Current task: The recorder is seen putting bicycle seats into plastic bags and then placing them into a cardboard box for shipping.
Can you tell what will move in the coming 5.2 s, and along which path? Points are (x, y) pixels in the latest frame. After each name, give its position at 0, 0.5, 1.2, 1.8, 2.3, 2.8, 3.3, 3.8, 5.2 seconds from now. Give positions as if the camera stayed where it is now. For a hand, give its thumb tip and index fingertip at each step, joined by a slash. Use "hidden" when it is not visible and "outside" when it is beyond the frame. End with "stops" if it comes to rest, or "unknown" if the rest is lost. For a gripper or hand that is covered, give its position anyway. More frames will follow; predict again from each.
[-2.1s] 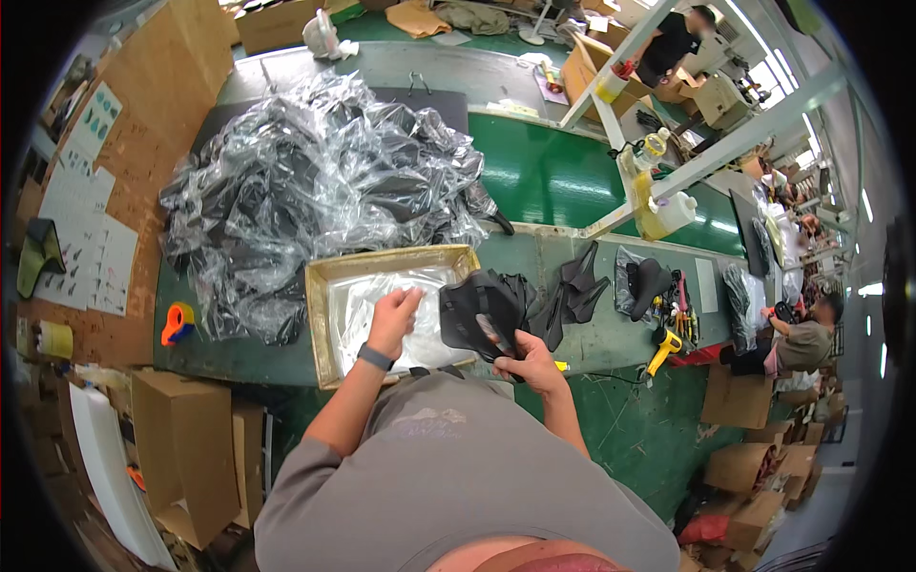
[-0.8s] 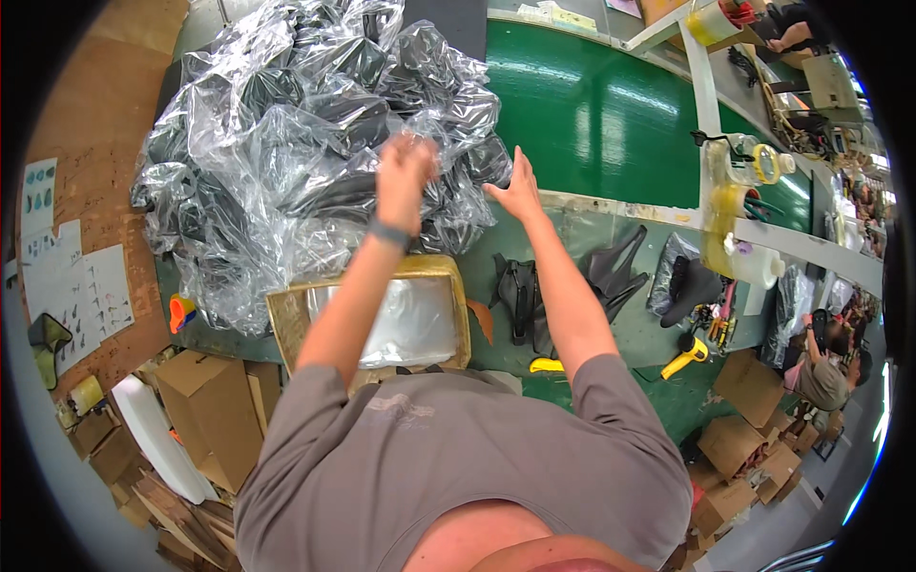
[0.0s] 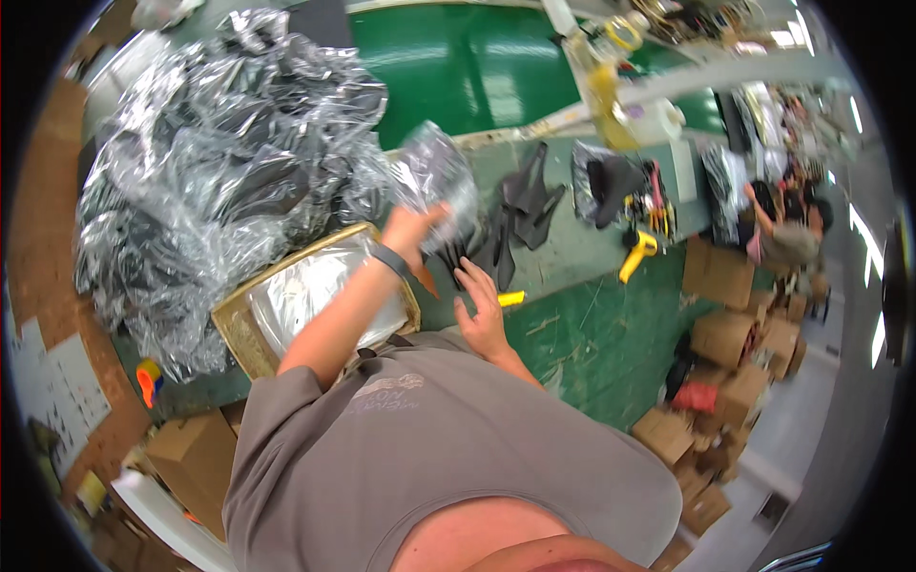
black bicycle seat: (461, 253) (445, 234) (477, 333) (382, 335) (448, 365) (497, 357) (368, 138) hidden hidden
black bicycle seat: (498, 250) (498, 250) (498, 250) (498, 250) (498, 250) (498, 250) (498, 250) (502, 254) (469, 312)
clear plastic bag: hidden hidden (329, 303) (359, 368) (401, 350) (497, 346) (377, 158) hidden hidden
left hand: (440, 200)/(436, 193) (340, 216)/(343, 219) (349, 298)/(350, 299) (377, 368)/(382, 368) (398, 322)/(402, 328) (452, 383)/(465, 384) (369, 172)/(369, 170) (255, 211)/(254, 202) (342, 320)/(342, 308)
right hand: (460, 296)/(464, 264) (448, 266)/(478, 227) (479, 342)/(477, 338) (401, 348)/(387, 344) (459, 400)/(459, 371) (498, 342)/(487, 329) (482, 313)/(483, 294) (468, 246)/(490, 216) (468, 339)/(463, 326)

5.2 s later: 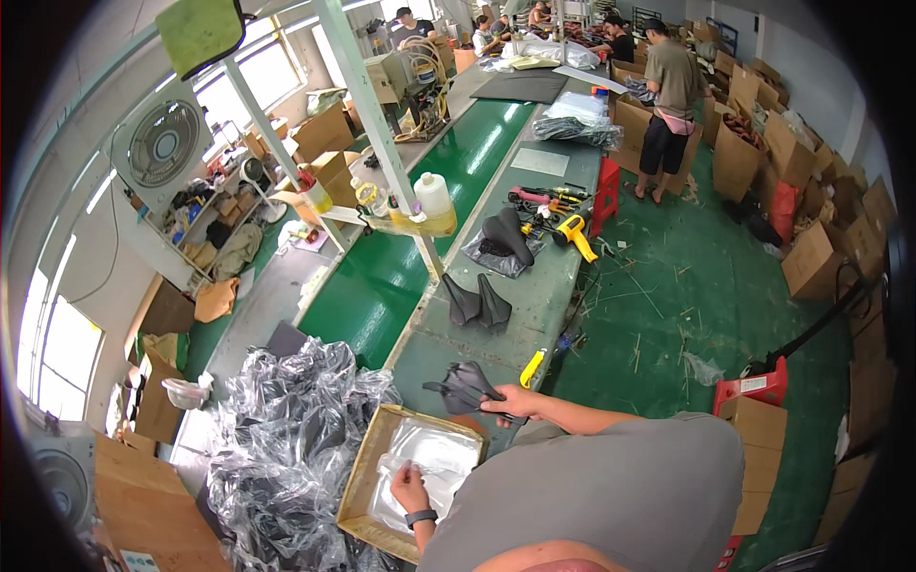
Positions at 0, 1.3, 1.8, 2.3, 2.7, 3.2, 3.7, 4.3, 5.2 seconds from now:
black bicycle seat: (469, 389) (462, 429) (262, 455) hidden hidden hidden hidden hidden hidden
black bicycle seat: (492, 305) (492, 305) (492, 305) (492, 305) (484, 299) (509, 316) (435, 428) (367, 467) (315, 429)
clear plastic bag: (415, 465) (458, 427) (263, 453) hidden hidden hidden hidden hidden hidden
clear plastic bag: hidden hidden hidden (418, 468) (426, 474) (424, 474) (400, 477) (381, 520) (321, 433)
left hand: (415, 465)/(412, 460) (472, 464)/(486, 464) (261, 455)/(255, 449) (423, 440)/(426, 442) (443, 441)/(444, 449) (433, 462)/(432, 463) (423, 468)/(423, 466) (373, 551)/(373, 546) (347, 446)/(350, 444)
right hand: (483, 403)/(483, 402) (470, 417)/(467, 419) (465, 432)/(456, 426) (515, 346)/(503, 318) (498, 312)/(483, 295) (483, 291)/(478, 304) (457, 430)/(450, 430) (398, 466)/(391, 472) (381, 453)/(368, 444)

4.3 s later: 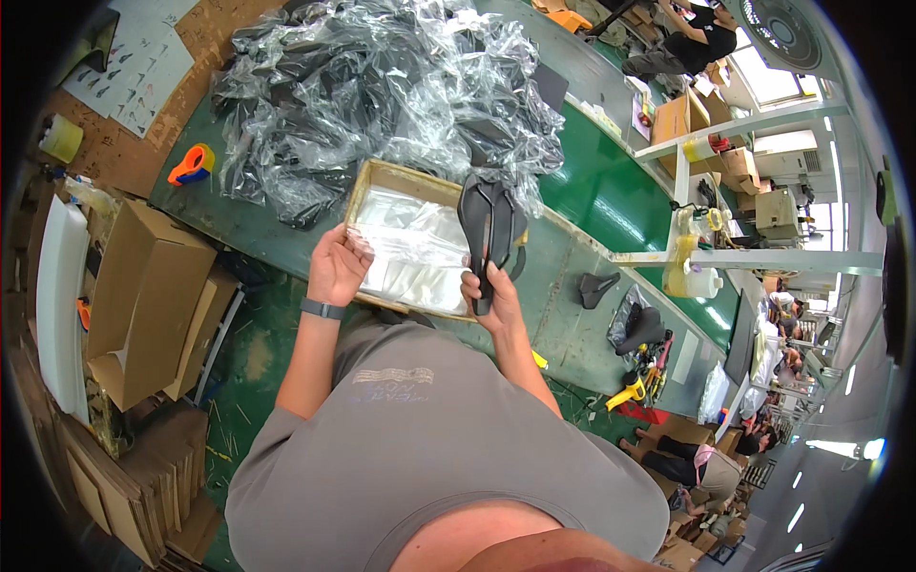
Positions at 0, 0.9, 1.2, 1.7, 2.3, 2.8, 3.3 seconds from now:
black bicycle seat: (487, 229) (525, 157) hidden hidden hidden hidden hidden
black bicycle seat: (595, 287) (595, 287) (595, 287) (596, 278) (598, 345) (539, 337) (478, 256)
clear plastic bag: (405, 240) (519, 166) hidden hidden hidden hidden hidden
clear plastic bag: hidden hidden (471, 257) (453, 253) (432, 249) (433, 246) (409, 239)
left hand: (350, 227)/(358, 227) (495, 192)/(491, 192) (392, 76)/(392, 73) (469, 268)/(462, 269) (461, 268)/(455, 268) (420, 240)/(419, 241) (432, 269)/(432, 269)
right hand: (490, 266)/(476, 254) (506, 246)/(514, 229) (556, 284)/(568, 273) (584, 293)/(598, 282) (621, 333)/(610, 328) (550, 353)/(543, 336) (494, 280)/(478, 269)

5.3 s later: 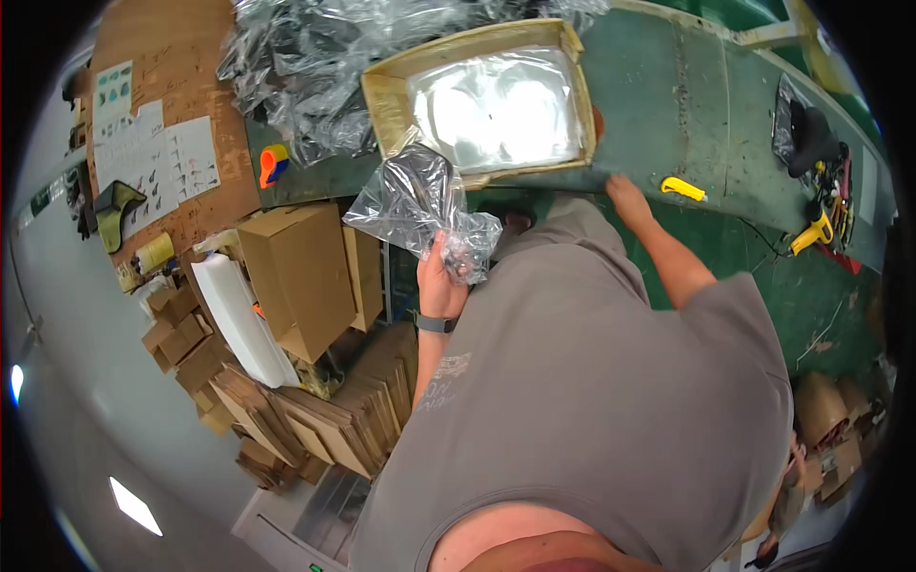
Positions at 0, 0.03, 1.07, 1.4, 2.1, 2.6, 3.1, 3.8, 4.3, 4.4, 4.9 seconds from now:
black bicycle seat: (422, 197) (416, 199) (336, 294) (298, 292) (272, 318) (245, 326) (242, 326) (261, 312) (328, 301) (330, 299) (313, 306)
clear plastic bag: (422, 212) (416, 213) (340, 301) (299, 295) (276, 317) (244, 320) (242, 319) (263, 313) (329, 303) (331, 302) (313, 306)
black bicycle seat in clear bag: hidden hidden hidden hidden (244, 200) (294, 156) (191, 287) (254, 318) (323, 302) (325, 299) (312, 303)
left hand: (437, 237)/(445, 235) (432, 237)/(440, 236) (368, 309)/(372, 303) (344, 300)/(329, 292) (277, 315)/(280, 305) (250, 318)/(253, 314) (246, 302)/(247, 313) (272, 323)/(271, 323) (305, 347)/(302, 356) (307, 346)/(302, 356) (275, 318)/(259, 320)
right hand: (614, 195)/(609, 189) (618, 208)/(613, 203) (640, 226)/(643, 219) (383, 251)/(388, 237) (278, 263)/(287, 258) (302, 126)/(291, 136) (210, 263)/(200, 264) (262, 304)/(272, 301) (327, 306)/(334, 294) (329, 305)/(337, 290) (248, 250)/(247, 246)

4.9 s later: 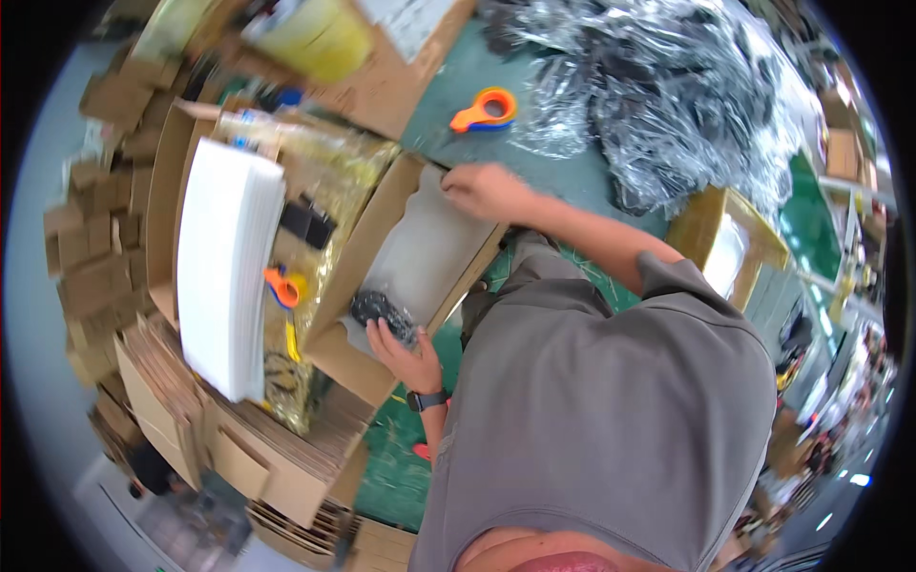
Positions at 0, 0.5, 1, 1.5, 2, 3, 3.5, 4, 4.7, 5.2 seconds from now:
black bicycle seat in clear bag: hidden (650, 114) (567, 152) (558, 161) (396, 246) (388, 301) (398, 297) stops
black bicycle seat in clear bag: hidden hidden hidden (717, 85) (404, 212) (384, 295) (402, 291) stops
black bicycle seat in clear bag: hidden hidden hidden hidden hidden hidden (565, 94) (566, 91) (501, 170) (431, 268)
left hand: (421, 329)/(382, 319) (557, 228)/(554, 195) (584, 165)/(571, 147) (573, 195)/(565, 168) (471, 257)/(434, 238) (456, 386)/(438, 385) (438, 323)/(420, 306) (514, 264)/(496, 242) (498, 199)/(488, 187) (440, 293)/(437, 269)
right hand: (463, 198)/(455, 189) (658, 142)/(658, 108) (720, 133)/(735, 114) (707, 128)/(717, 104) (464, 277)/(437, 215) (412, 293)/(409, 292) (505, 123)/(512, 108) (543, 106)/(575, 112) (613, 127)/(611, 119) (631, 121)/(632, 88)

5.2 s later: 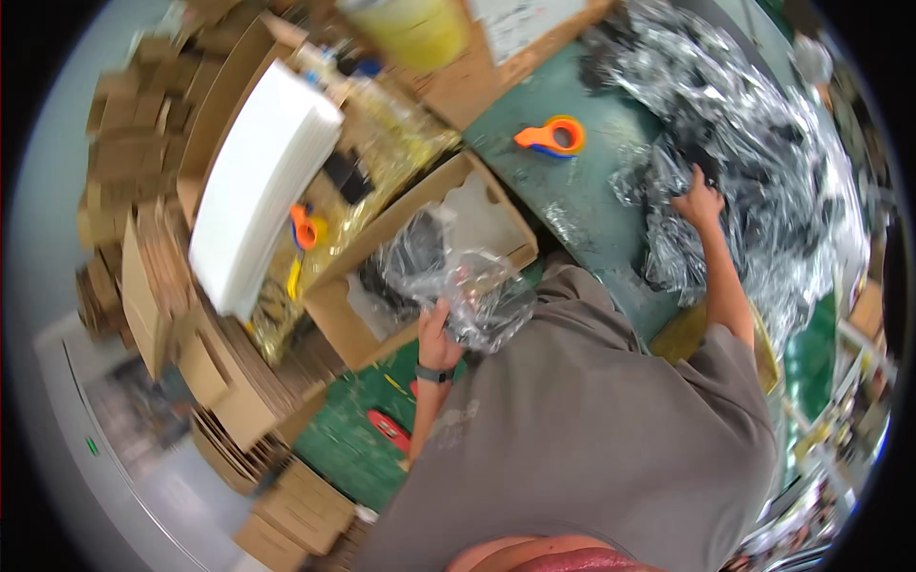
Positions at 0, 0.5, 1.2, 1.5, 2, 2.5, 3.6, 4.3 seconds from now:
black bicycle seat in clear bag: (441, 272) (368, 274) (322, 279) (361, 259) (459, 235) (456, 243) (424, 259) (431, 245)
black bicycle seat in clear bag: (687, 174) (537, 144) (351, 237) (392, 225) (477, 222) (467, 233) (436, 253) (437, 241)
left hand: (441, 295)/(448, 270) (391, 295)/(383, 276) (348, 297)/(351, 275) (386, 307)/(375, 279) (393, 350)/(377, 332) (381, 356)/(365, 341) (354, 340)/(342, 332) (360, 309)/(327, 299)
right hand: (686, 198)/(699, 167) (505, 169)/(480, 164) (327, 318)/(296, 297) (334, 288)/(343, 263) (445, 239)/(446, 237) (440, 242)/(451, 233) (388, 273)/(392, 250) (653, 256)/(673, 256)

